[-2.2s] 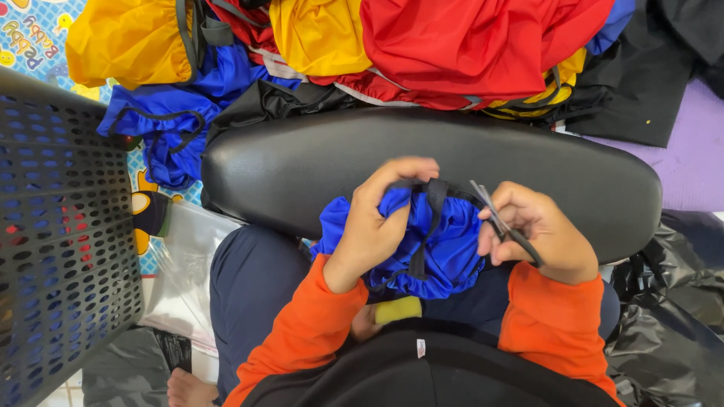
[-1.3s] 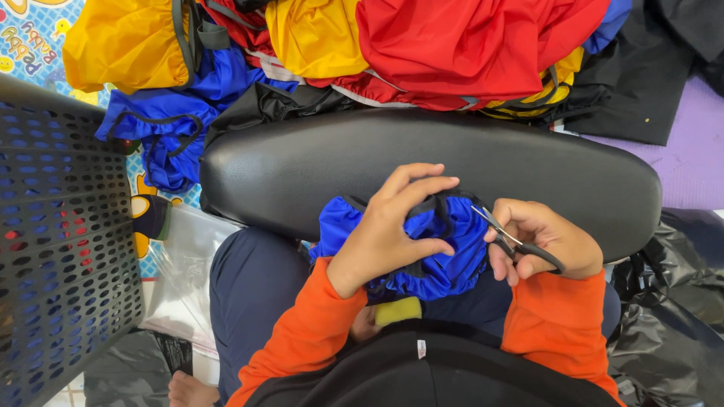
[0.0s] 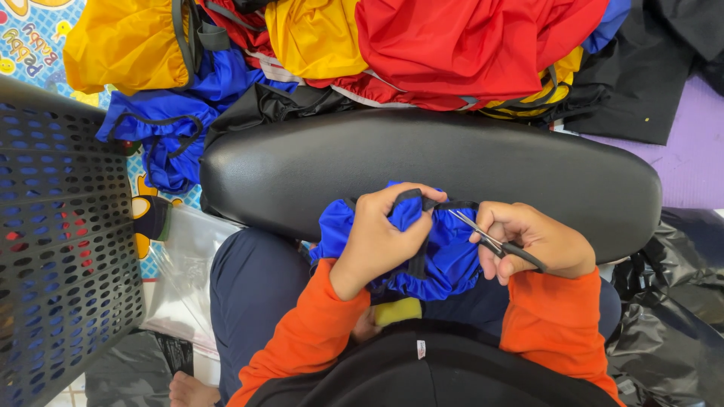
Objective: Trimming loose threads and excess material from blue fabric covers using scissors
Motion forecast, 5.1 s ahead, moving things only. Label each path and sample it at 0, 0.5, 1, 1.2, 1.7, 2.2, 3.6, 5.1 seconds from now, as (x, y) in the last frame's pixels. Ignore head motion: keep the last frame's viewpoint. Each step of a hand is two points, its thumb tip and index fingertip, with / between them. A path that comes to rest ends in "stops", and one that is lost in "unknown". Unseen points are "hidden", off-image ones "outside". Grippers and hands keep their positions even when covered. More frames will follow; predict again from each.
blue fabric cover with black trim: (424, 245) (414, 266) (389, 292) (369, 320) (324, 373) (340, 371) (481, 363) (458, 378)
black-handled scissors: (496, 243) (515, 285) (499, 328) (491, 363) (462, 401) (464, 384) (539, 220) (578, 209)
left hand: (428, 209)/(443, 193) (429, 217)/(453, 199) (421, 284)/(455, 251) (417, 329)/(452, 291) (388, 406)/(425, 377) (398, 381)/(434, 358) (489, 305)/(526, 286) (457, 286)/(488, 266)
right hand: (494, 276)/(480, 252) (536, 325)/(491, 283) (517, 378)/(481, 326) outside/(472, 354) outside/(443, 389) outside/(444, 376) (509, 215)/(538, 210) (550, 204)/(566, 193)

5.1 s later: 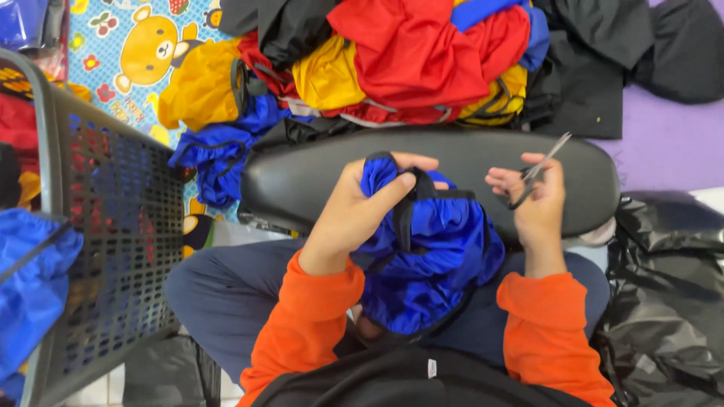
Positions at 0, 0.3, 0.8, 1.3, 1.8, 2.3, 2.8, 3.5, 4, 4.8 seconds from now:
blue fabric cover with black trim: (428, 251) (388, 230) (351, 216) (357, 221) (368, 208) (357, 211) (361, 214) (362, 192) (373, 182) (377, 182)
black-handled scissors: (535, 172) (497, 199) (405, 199) (406, 206) (479, 177) (432, 181) (440, 178) (450, 198) (451, 197) (427, 212)
left hand: (415, 176)/(437, 165) (383, 169)/(403, 159) (361, 163)/(372, 161) (371, 168)/(375, 176) (365, 156)/(374, 159) (365, 160)/(377, 166) (374, 183)/(384, 169) (383, 175)/(371, 186) (376, 186)/(369, 210) (413, 180)/(403, 169)
right hand: (512, 170)/(525, 163) (468, 207)/(493, 192) (385, 189)/(407, 177) (383, 194)/(402, 184) (449, 169)/(473, 162) (399, 198)/(416, 161) (407, 192)/(425, 167) (417, 200)/(439, 179) (422, 212)/(442, 181) (422, 190)/(426, 199)

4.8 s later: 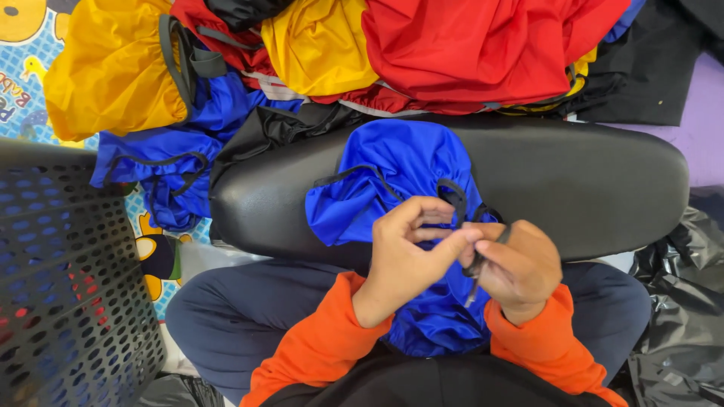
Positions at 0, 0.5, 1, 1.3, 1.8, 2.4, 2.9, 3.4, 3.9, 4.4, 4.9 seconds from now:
black-handled scissors: (481, 262) (504, 230) (485, 231) (486, 229) (485, 227) (495, 234) (494, 232) (486, 238) (488, 239) (483, 235) (483, 232)
left hand: (473, 233)/(451, 208) (470, 236)/(448, 200) (469, 241)/(448, 215) (473, 243)/(453, 223) (470, 237)/(449, 220) (438, 223)/(450, 213) (435, 222)/(449, 217) (437, 223)/(458, 221) (449, 226)/(458, 216) (458, 229)/(455, 215) (457, 229)/(452, 216)
right hand: (471, 228)/(480, 245) (472, 229)/(516, 215) (488, 222)/(507, 221) (502, 218)/(505, 218) (496, 211)/(499, 217) (459, 250)/(506, 223) (459, 257)/(506, 223) (467, 239)/(495, 224) (466, 246)/(492, 226) (482, 225)/(490, 222) (481, 214)/(493, 220)

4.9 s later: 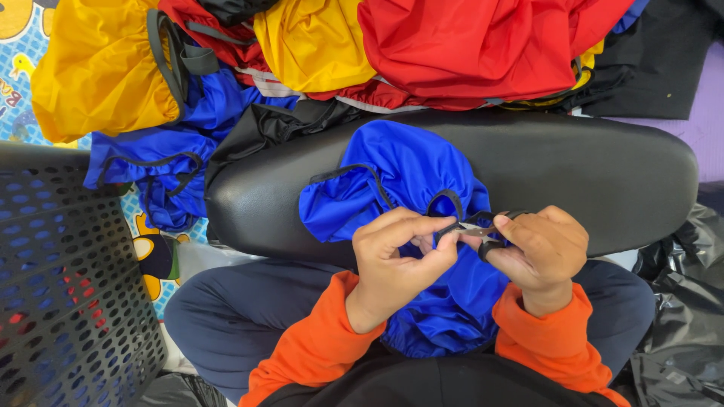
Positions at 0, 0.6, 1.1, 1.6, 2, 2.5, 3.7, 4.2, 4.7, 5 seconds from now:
blue fabric cover with black trim: (416, 215) (417, 215) (417, 216) (431, 227) (426, 227) (422, 247) (377, 190) (347, 199) (382, 214) (386, 213)
black-handled scissors: (484, 233) (482, 231) (533, 237) (535, 248) (529, 267) (558, 252) (515, 173) (503, 231) (625, 211) (623, 201)
left hand: (457, 232)/(452, 218) (454, 230)/(451, 218) (457, 231)/(456, 218) (425, 216)/(420, 162) (461, 234)/(496, 213) (387, 226)/(376, 236) (255, 188)/(233, 172) (409, 175)/(440, 148) (442, 236)/(435, 243) (421, 215)/(410, 243)
right hand: (482, 215)/(494, 221) (490, 207)/(492, 219) (485, 248)/(536, 210) (485, 252)/(523, 225) (487, 274)/(507, 251) (521, 273)/(533, 238) (482, 168)/(522, 145) (474, 233)/(475, 214) (579, 235)/(589, 216) (585, 228)/(596, 202)

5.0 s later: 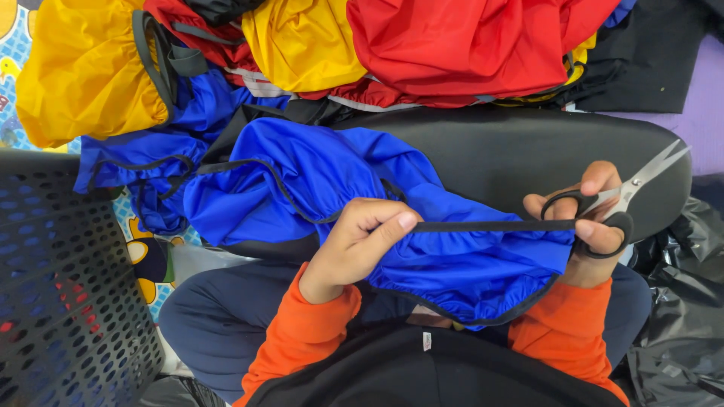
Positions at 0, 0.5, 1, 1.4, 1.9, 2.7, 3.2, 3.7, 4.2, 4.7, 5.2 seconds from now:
blue fabric cover with black trim: (379, 213) (381, 210) (383, 208) (331, 195) (337, 194) (339, 194) (354, 219) (408, 314) (440, 331) (435, 331) (395, 287)
black-handled scissors: (617, 197) (615, 188) (596, 201) (528, 220) (526, 240) (510, 290) (571, 275) (681, 366) (614, 312) (663, 337) (456, 290)
left hand: (413, 215)/(403, 243) (401, 214)/(422, 239) (386, 192)/(361, 224) (459, 243)/(456, 187) (436, 204)/(429, 200) (403, 195)/(386, 231) (448, 265)/(430, 239) (445, 355)/(446, 356) (426, 327)/(421, 326) (469, 295)/(449, 315) (392, 272)/(363, 298)
right hand: (579, 224)/(589, 199) (584, 215)/(590, 183) (556, 229)/(571, 189) (491, 236)/(508, 197) (465, 266)/(509, 219) (440, 304)/(481, 260) (515, 301)/(533, 274) (635, 399)/(637, 362) (568, 357)/(572, 308) (581, 326)/(636, 302) (443, 277)/(461, 270)

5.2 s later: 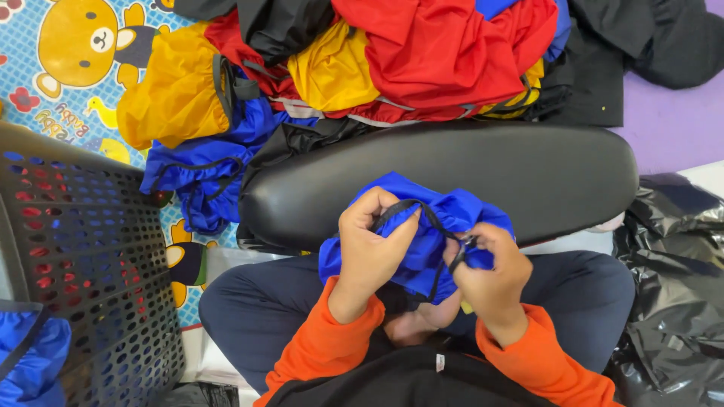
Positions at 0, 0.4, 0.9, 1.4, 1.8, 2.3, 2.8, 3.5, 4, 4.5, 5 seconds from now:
blue fabric cover with black trim: (416, 237) (438, 233) (421, 223) (417, 222) (420, 226) (416, 207) (407, 202) (397, 188) (393, 184) (390, 181) (400, 189)
black-handled scissors: (465, 249) (558, 228) (608, 214) (475, 253) (529, 222) (521, 249) (554, 207) (512, 194) (509, 191) (511, 219) (476, 278)
left hand: (415, 210)/(395, 227) (400, 228)/(376, 230) (363, 193)/(347, 200) (345, 184)/(335, 191) (359, 189)/(339, 158) (462, 224)/(466, 223) (440, 218)/(430, 245) (425, 217)/(384, 165) (422, 202)/(373, 147) (430, 211)/(364, 155) (438, 216)/(388, 151)
right hand: (453, 241)/(468, 230) (532, 264)/(532, 235) (559, 205)/(589, 200) (449, 246)/(470, 233) (493, 242)/(506, 217) (471, 260)/(501, 234) (525, 196)/(550, 196) (488, 191)/(509, 185) (486, 188)/(506, 183) (470, 222)/(497, 208) (502, 303)/(455, 292)

